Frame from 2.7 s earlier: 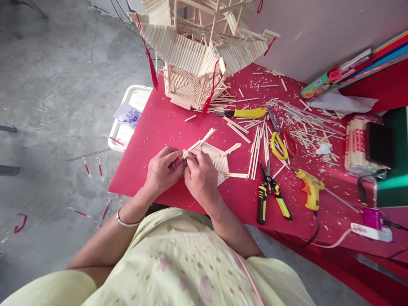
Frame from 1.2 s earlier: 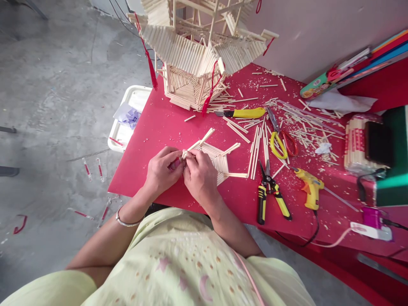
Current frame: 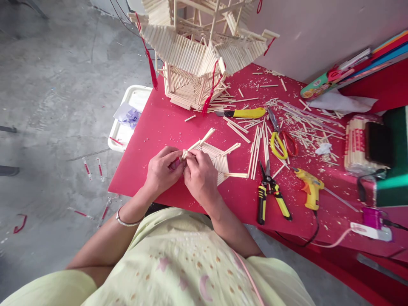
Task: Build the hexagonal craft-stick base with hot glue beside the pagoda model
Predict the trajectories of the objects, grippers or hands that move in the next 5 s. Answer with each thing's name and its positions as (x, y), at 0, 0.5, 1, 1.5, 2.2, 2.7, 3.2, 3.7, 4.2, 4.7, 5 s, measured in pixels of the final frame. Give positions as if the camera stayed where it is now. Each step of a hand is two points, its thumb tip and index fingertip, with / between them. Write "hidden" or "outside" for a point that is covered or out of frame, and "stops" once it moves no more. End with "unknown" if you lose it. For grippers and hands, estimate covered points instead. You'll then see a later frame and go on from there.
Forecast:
hexagonal craft-stick base: (211, 162) (211, 162) (211, 162) (211, 162) (211, 161) (204, 170) (204, 168) (207, 162) stops
yellow hot glue gun: (310, 186) (310, 186) (310, 186) (310, 186) (310, 186) (310, 186) (310, 186) (310, 186) (310, 186) (336, 191) (282, 226)
short wooden craft stick: (238, 133) (238, 133) (238, 133) (238, 133) (238, 133) (238, 133) (237, 134) (222, 197) (187, 190) (172, 181) (172, 178)
left hand: (181, 162)/(183, 162) (181, 162)/(184, 161) (180, 162)/(183, 162) (181, 162)/(183, 162) (182, 162)/(186, 159) (171, 160)/(173, 154) (187, 183)/(188, 173) (206, 204)/(205, 191) (192, 193)/(190, 181) (179, 182)/(178, 177) (178, 182)/(178, 173)
right hand: (189, 161)/(182, 151) (189, 161)/(183, 151) (189, 162)/(182, 151) (188, 161)/(183, 151) (193, 163)/(190, 141) (276, 190)/(279, 171) (241, 137)/(244, 137) (234, 208)/(232, 202) (276, 195)/(270, 184) (318, 200)/(324, 194) (270, 240)/(270, 226)

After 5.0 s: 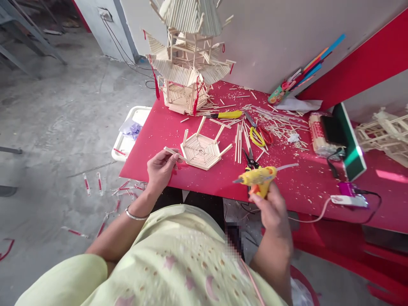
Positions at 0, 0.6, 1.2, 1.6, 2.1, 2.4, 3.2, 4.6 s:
yellow hot glue gun: (258, 178) (212, 162) (210, 161) (210, 162) (211, 161) (210, 161) (210, 160) (211, 164)
right hand: (252, 191)/(253, 185) (214, 169)/(221, 166) (215, 169)/(220, 163) (216, 169)/(220, 166) (216, 170)/(220, 166) (218, 170)/(220, 166) (218, 171)/(220, 163) (210, 171)/(220, 165)

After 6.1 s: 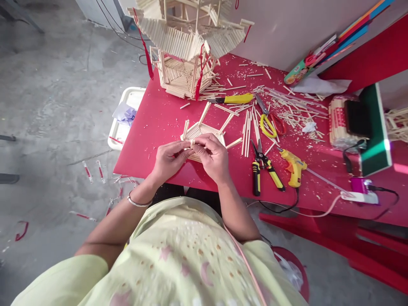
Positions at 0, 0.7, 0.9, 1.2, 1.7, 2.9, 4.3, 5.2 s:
left hand: (195, 152)/(194, 147) (193, 152)/(194, 148) (193, 151)/(193, 148) (193, 152)/(194, 147) (192, 150)/(192, 146) (183, 156)/(192, 151) (187, 151)/(192, 152) (187, 151)/(192, 151)

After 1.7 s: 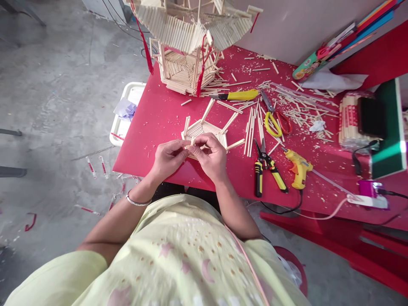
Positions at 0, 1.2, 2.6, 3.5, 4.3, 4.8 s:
left hand: (192, 149)/(192, 145) (183, 155)/(192, 150) (187, 150)/(192, 151) stops

